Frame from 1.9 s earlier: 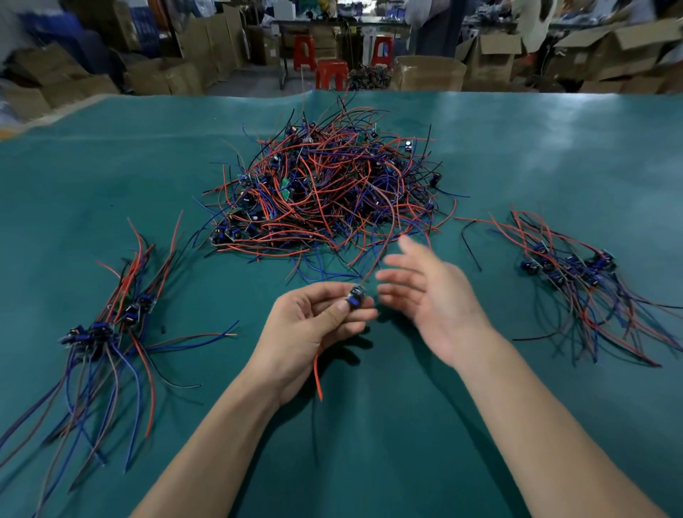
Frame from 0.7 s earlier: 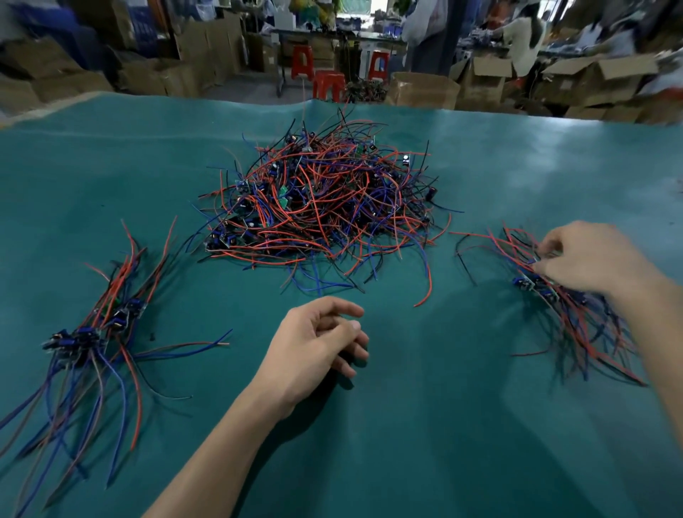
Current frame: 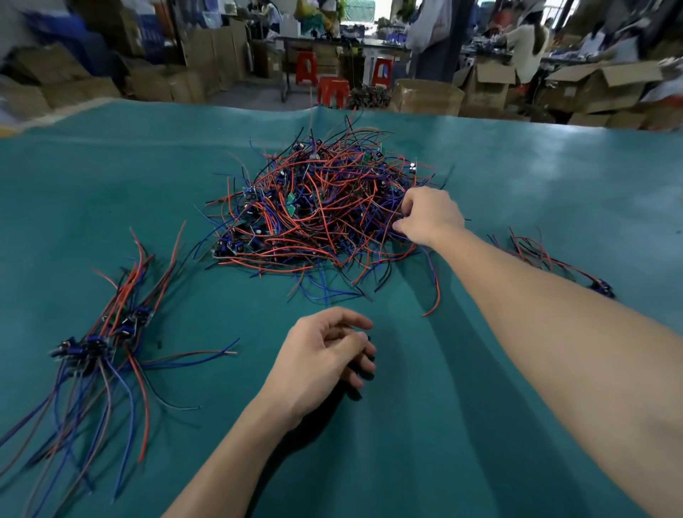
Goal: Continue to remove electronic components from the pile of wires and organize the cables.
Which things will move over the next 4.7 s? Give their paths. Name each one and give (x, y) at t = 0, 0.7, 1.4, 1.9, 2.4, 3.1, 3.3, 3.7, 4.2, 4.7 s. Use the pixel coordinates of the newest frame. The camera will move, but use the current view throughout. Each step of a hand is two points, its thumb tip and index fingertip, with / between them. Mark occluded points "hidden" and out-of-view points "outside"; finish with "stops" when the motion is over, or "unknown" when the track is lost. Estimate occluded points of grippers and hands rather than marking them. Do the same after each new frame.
small circuit board with red and blue wires: hidden (418, 194) (366, 317) (355, 316) (363, 332) (353, 312) (347, 306) (378, 288) (530, 251) hidden
left hand: (357, 339)/(369, 332) (356, 337)/(368, 331) (360, 312)/(375, 323) (363, 326)/(362, 323) (369, 327)/(366, 336) (355, 330)/(350, 311) (352, 322)/(353, 313) (365, 333)/(372, 342) (375, 361)/(384, 370) (366, 349)/(377, 352)
right hand: (395, 224)/(400, 215) (419, 209)/(417, 190) (375, 328)/(363, 310) (351, 311)/(352, 311) (385, 288)/(389, 295) (434, 262)/(421, 278) (340, 314)/(346, 307) (369, 298)/(377, 292) (525, 256)/(526, 251) (443, 225)/(429, 222)

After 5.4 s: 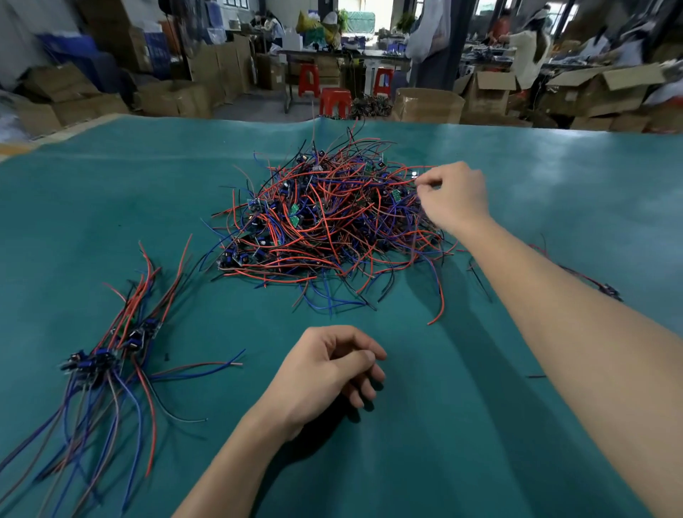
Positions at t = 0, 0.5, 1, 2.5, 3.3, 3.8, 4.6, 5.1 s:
small circuit board with red and blue wires: (417, 187) (438, 247) (371, 309) (380, 331) (414, 286) (565, 244) hidden hidden
left hand: (367, 357)/(379, 362) (355, 326)/(358, 312) (381, 346)/(367, 308) (377, 335)/(379, 363) (384, 357)/(394, 380) (380, 361)/(394, 382) (372, 354)/(386, 363) (372, 355)/(387, 364)
right hand: (430, 186)/(415, 183) (439, 259)/(450, 245) (362, 321)/(368, 302) (467, 279)/(468, 278) (403, 289)/(406, 297) (551, 254)/(559, 263) (354, 214)/(362, 201) (382, 235)/(390, 243)

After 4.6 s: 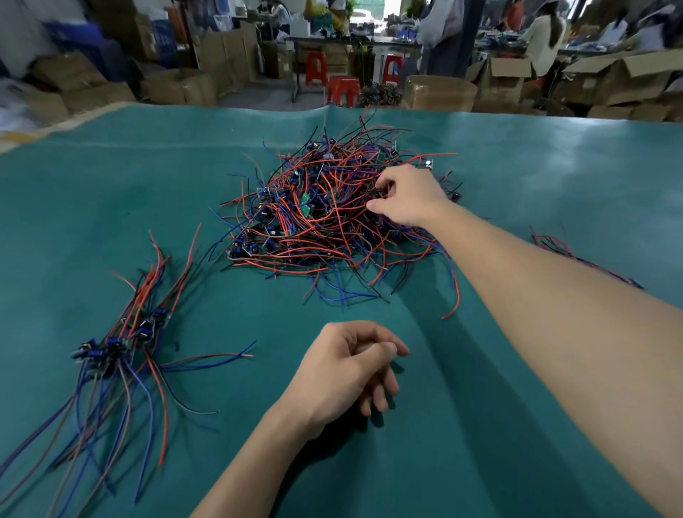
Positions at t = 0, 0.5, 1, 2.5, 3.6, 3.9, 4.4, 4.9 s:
small circuit board with red and blue wires: hidden hidden hidden (418, 295) (388, 326) (392, 321) (401, 349) (404, 342)
left hand: (386, 347)/(401, 356) (386, 348)/(402, 357) (383, 345)/(398, 354) (358, 304)/(330, 319) (387, 321)/(389, 335) (395, 326)/(385, 344) (414, 356)/(387, 365) (405, 350)/(402, 351)
right hand: (366, 203)/(375, 189) (395, 225)/(403, 234) (371, 215)/(376, 218) (421, 290)/(416, 282) (394, 310)/(384, 308) (382, 301)/(386, 315) (443, 266)/(448, 274) (492, 249)/(463, 267)

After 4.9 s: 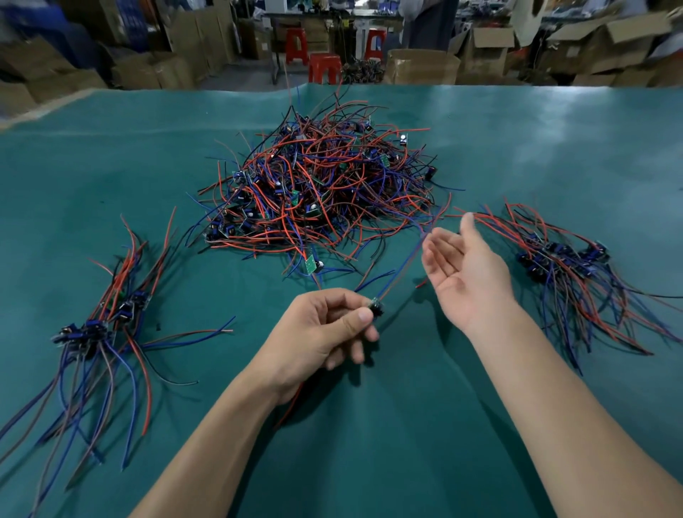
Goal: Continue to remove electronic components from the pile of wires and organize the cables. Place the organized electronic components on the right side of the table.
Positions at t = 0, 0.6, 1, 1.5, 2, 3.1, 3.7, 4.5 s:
small circuit board with red and blue wires: (375, 308) (356, 286) (363, 279) (385, 265) (433, 234) (128, 272) hidden hidden
small green circuit board with red and blue wires: (313, 265) (313, 265) (313, 265) (313, 265) (313, 265) (313, 265) (344, 261) (412, 253)
left hand: (375, 315)/(374, 316) (352, 301)/(352, 296) (367, 309)/(359, 311) (370, 309)/(348, 316) (380, 318)/(360, 325) (360, 311)/(361, 310) (356, 308)/(360, 315) (353, 280)/(366, 285)
right hand: (461, 216)/(434, 235) (349, 304)/(352, 285) (359, 294)/(360, 285) (383, 253)/(383, 254) (438, 222)/(435, 222) (120, 270)/(134, 261) (308, 269)/(311, 246) (410, 242)/(402, 224)

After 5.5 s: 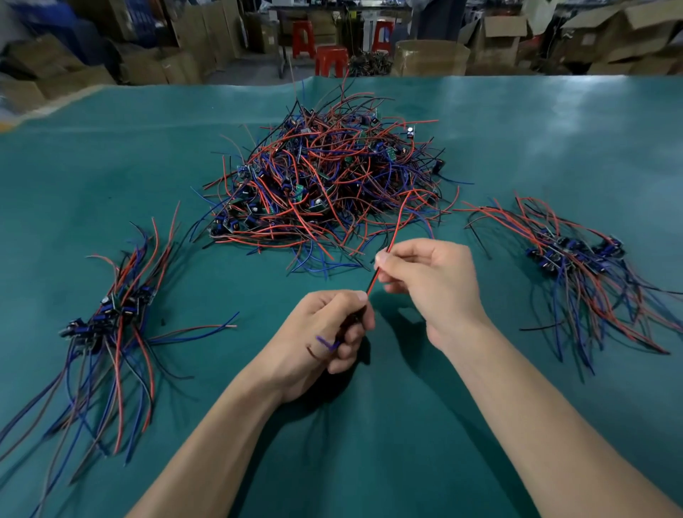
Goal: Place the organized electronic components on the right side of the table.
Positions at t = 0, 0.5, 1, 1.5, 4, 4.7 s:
small green circuit board with red and blue wires: (357, 313) (367, 322) (361, 296) (350, 290) hidden hidden
left hand: (366, 296)/(370, 327) (375, 311)/(372, 347) (376, 298)/(396, 308) (364, 303)/(370, 292) (352, 321)/(365, 305) (366, 317)/(381, 314)
right hand: (378, 261)/(383, 263) (425, 234)/(426, 240) (441, 219)/(419, 234) (345, 303)/(349, 289) (233, 204)/(240, 199) (343, 192)/(344, 183)

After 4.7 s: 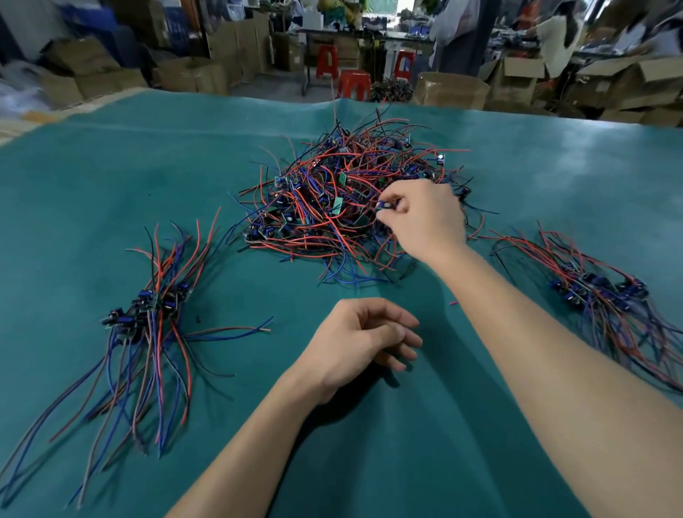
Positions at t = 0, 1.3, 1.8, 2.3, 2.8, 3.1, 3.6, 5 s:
small circuit board with red and blue wires: (385, 205) (548, 255) (417, 298) (405, 304) (401, 305) (408, 321) (413, 328) (437, 279)
left hand: (397, 332)/(411, 330) (383, 312)/(390, 290) (390, 280)/(416, 304) (389, 317)/(406, 320) (400, 302)/(403, 326) (416, 316)/(413, 342) (425, 323)/(417, 349) (411, 323)/(423, 338)
right hand: (379, 210)/(380, 202) (550, 254)/(550, 247) (411, 288)/(410, 282) (404, 280)/(419, 272) (395, 288)/(401, 288) (438, 267)/(451, 270) (480, 260)/(483, 269) (436, 267)/(430, 274)

